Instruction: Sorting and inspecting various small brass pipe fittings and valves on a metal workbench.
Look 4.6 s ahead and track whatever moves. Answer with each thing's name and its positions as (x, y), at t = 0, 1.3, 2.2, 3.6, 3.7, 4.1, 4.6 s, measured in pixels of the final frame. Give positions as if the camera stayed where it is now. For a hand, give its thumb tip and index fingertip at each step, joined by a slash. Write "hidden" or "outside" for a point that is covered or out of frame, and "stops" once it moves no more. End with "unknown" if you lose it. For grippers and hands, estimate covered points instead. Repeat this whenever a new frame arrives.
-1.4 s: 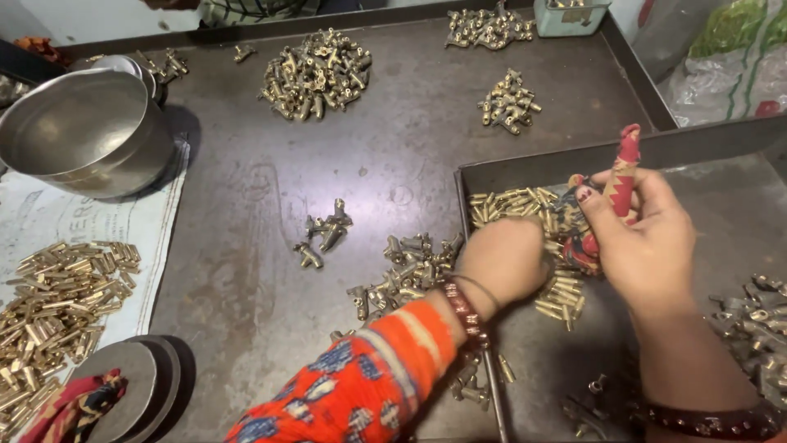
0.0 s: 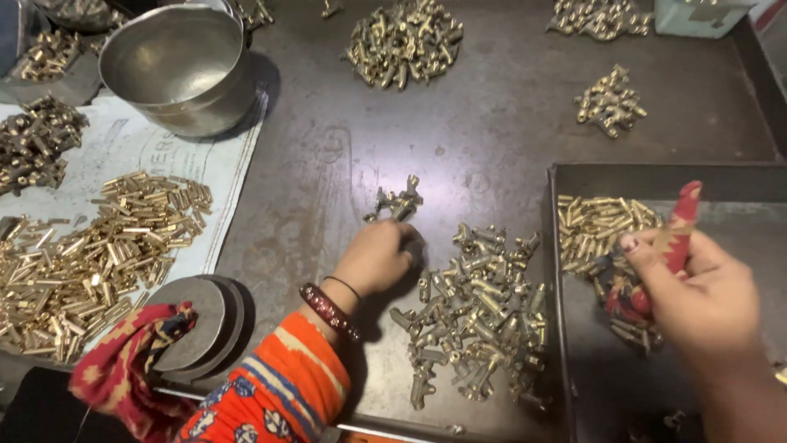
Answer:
red patterned cloth: (652, 261) (780, 275) (624, 336) (567, 373) (589, 361) (723, 260) (696, 279)
small brass pin: hidden (629, 255) (571, 326) (520, 337) (532, 343) hidden hidden
left hand: (405, 246)/(414, 235) (612, 269)/(624, 264) (547, 347)/(568, 314) (501, 340)/(513, 345) (507, 348)/(511, 346) (443, 259)/(459, 243) (447, 249)/(445, 235)
right hand: (636, 242)/(633, 239) outside (603, 330)/(616, 306) (545, 362)/(547, 343) (549, 357)/(553, 338) (699, 251)/(699, 235) (675, 274)/(676, 252)

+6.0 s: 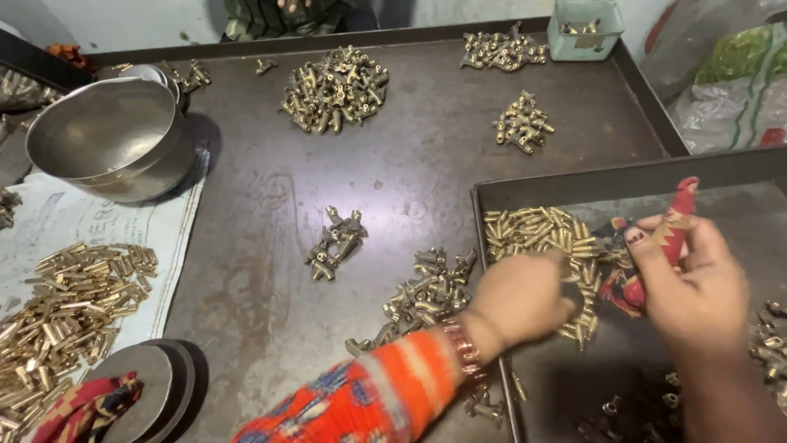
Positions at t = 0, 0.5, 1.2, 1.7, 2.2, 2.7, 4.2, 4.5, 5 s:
red patterned cloth: (647, 252) (539, 299) (586, 274) (572, 274) (568, 271) (565, 269) (611, 265) (625, 264) (593, 313)
tarnished brass valve fitting: hidden hidden (440, 250) (405, 220) (370, 221) (362, 207) (430, 212) (362, 216) (362, 216)
small brass pin: (563, 265) (509, 298) hidden hidden hidden hidden hidden hidden hidden
small brass pin: hidden hidden hidden hidden hidden hidden hidden (552, 294) (531, 327)
left hand: (559, 299)/(554, 272) (482, 295)/(489, 306) (435, 244)/(437, 240) (397, 231)/(396, 233) (369, 236)/(371, 231) (364, 217)/(366, 213) (427, 228)/(442, 196) (527, 303)/(527, 301) (504, 339)/(524, 320)
right hand: (634, 237)/(642, 228) (512, 304)/(514, 280) (567, 268)/(569, 252) (554, 278)/(560, 260) (550, 280)/(558, 266) (546, 281)/(561, 264) (589, 254)/(591, 238) (616, 245)/(623, 232) (583, 300)/(574, 287)

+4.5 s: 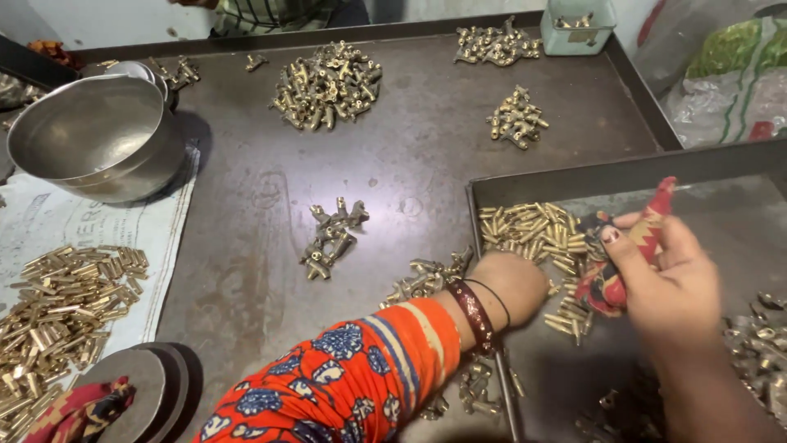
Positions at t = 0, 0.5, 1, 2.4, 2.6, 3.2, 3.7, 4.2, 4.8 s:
red patterned cloth: (621, 256) (590, 304) (528, 381) (585, 301) (591, 301) (660, 301) (663, 298) (669, 307) (588, 363)
tarnished brass valve fitting: hidden hidden hidden (336, 280) (300, 218) hidden hidden hidden hidden
small brass pin: (548, 288) (528, 319) (481, 370) hidden hidden hidden hidden hidden hidden
small brass pin: hidden hidden hidden hidden hidden hidden hidden (598, 300) (555, 356)
left hand: (524, 297)/(524, 295) (502, 332)/(521, 312) (450, 382)/(454, 385) (340, 298)/(336, 286) (305, 224)/(303, 214) (563, 309)/(558, 310) (584, 300)/(578, 295) (588, 323)/(609, 297) (519, 377)/(532, 358)
right hand: (612, 238)/(619, 224) (579, 292)/(571, 279) (510, 382)/(501, 365) (575, 303)/(573, 283) (582, 307)/(579, 286) (663, 283)/(657, 273) (651, 294)/(655, 287) (667, 293)/(671, 280) (579, 374)/(574, 348)

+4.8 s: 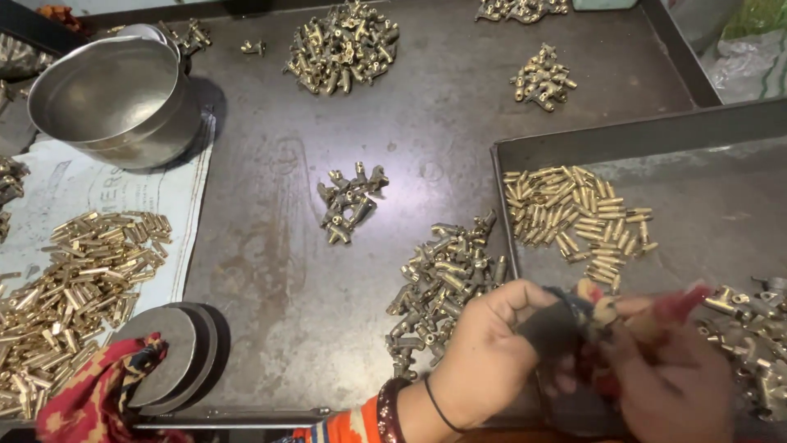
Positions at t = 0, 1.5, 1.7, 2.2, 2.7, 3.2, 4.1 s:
red patterned cloth: (621, 326) (657, 295) (657, 295) (653, 298) (655, 297) (661, 295) (651, 317)
T-shaped brass valve fitting: hidden hidden (397, 268) (379, 300) (379, 304) (389, 212) (389, 212)
left hand: (550, 337)/(565, 319) (390, 246)/(405, 234) (393, 254)/(404, 244) (370, 273)/(375, 273) (364, 302)/(367, 282) (361, 230)/(355, 230) (577, 333)/(586, 318)
right hand: (611, 336)/(607, 311) (642, 292)/(644, 279) (640, 293)/(635, 281) (638, 296)/(633, 283) (638, 292)/(636, 279) (641, 291)/(637, 277) (661, 304)/(657, 289)

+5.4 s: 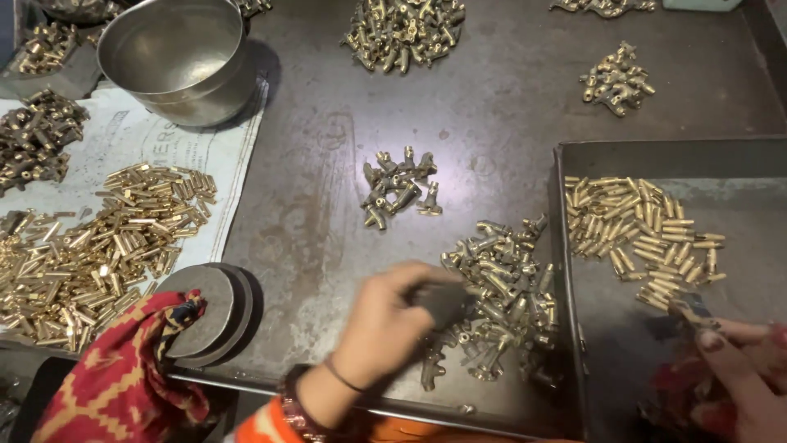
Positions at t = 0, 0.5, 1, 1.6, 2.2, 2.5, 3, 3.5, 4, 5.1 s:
red patterned cloth: (691, 367) (695, 368) (707, 362) (752, 369) (742, 360) (762, 384) (694, 371) (704, 368) (689, 359) (690, 361)
tarnished brass valve fitting: hidden (425, 299) (389, 195) hidden hidden hidden hidden hidden hidden hidden
tarnished brass valve fitting: hidden hidden hidden hidden hidden hidden hidden (437, 313) (399, 328) (411, 311)
small brass pin: hidden hidden hidden hidden (655, 326) (695, 337) hidden hidden hidden hidden
left hand: (449, 298)/(458, 283) (418, 316)/(414, 302) (396, 210)/(387, 198) (613, 307)/(614, 306) (639, 334)/(623, 332) (660, 344)/(689, 322) (606, 375)/(624, 348) (425, 317)/(431, 305) (390, 330)/(394, 318) (407, 322)/(408, 315)
right hand: (699, 338)/(701, 330) (689, 340)/(691, 328) (682, 352)/(691, 334) (752, 337)/(751, 331) (724, 347)/(728, 325) (735, 351)/(749, 323) (674, 367)/(674, 350) (696, 356)/(698, 352) (671, 354)/(679, 345) (674, 352)/(690, 343)

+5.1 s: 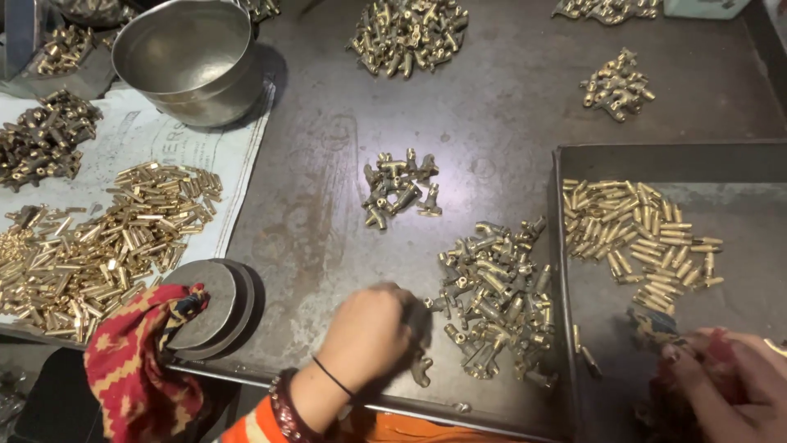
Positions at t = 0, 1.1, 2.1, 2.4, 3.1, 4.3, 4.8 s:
red patterned cloth: (691, 363) (715, 371) (680, 412) (710, 380) (700, 384) (702, 382) (717, 385)
brass valve fitting with side stem: (421, 367) (421, 367) (421, 367) (421, 367) (421, 367) (411, 326) (402, 174)
tarnished brass valve fitting: (412, 308) (356, 181) (356, 181) (356, 181) (356, 181) (356, 181) hidden
left hand: (408, 320)/(409, 313) (591, 339)/(605, 330) (606, 394)/(605, 383) (399, 311)/(425, 292) (368, 344)/(386, 340) (401, 337)/(400, 318) (391, 179)/(409, 156)
right hand: (676, 354)/(691, 345) (717, 359)/(714, 350) (699, 390)/(706, 375) (727, 356)/(761, 349) (715, 348)/(726, 344) (697, 354)/(705, 343) (703, 369)/(712, 356)

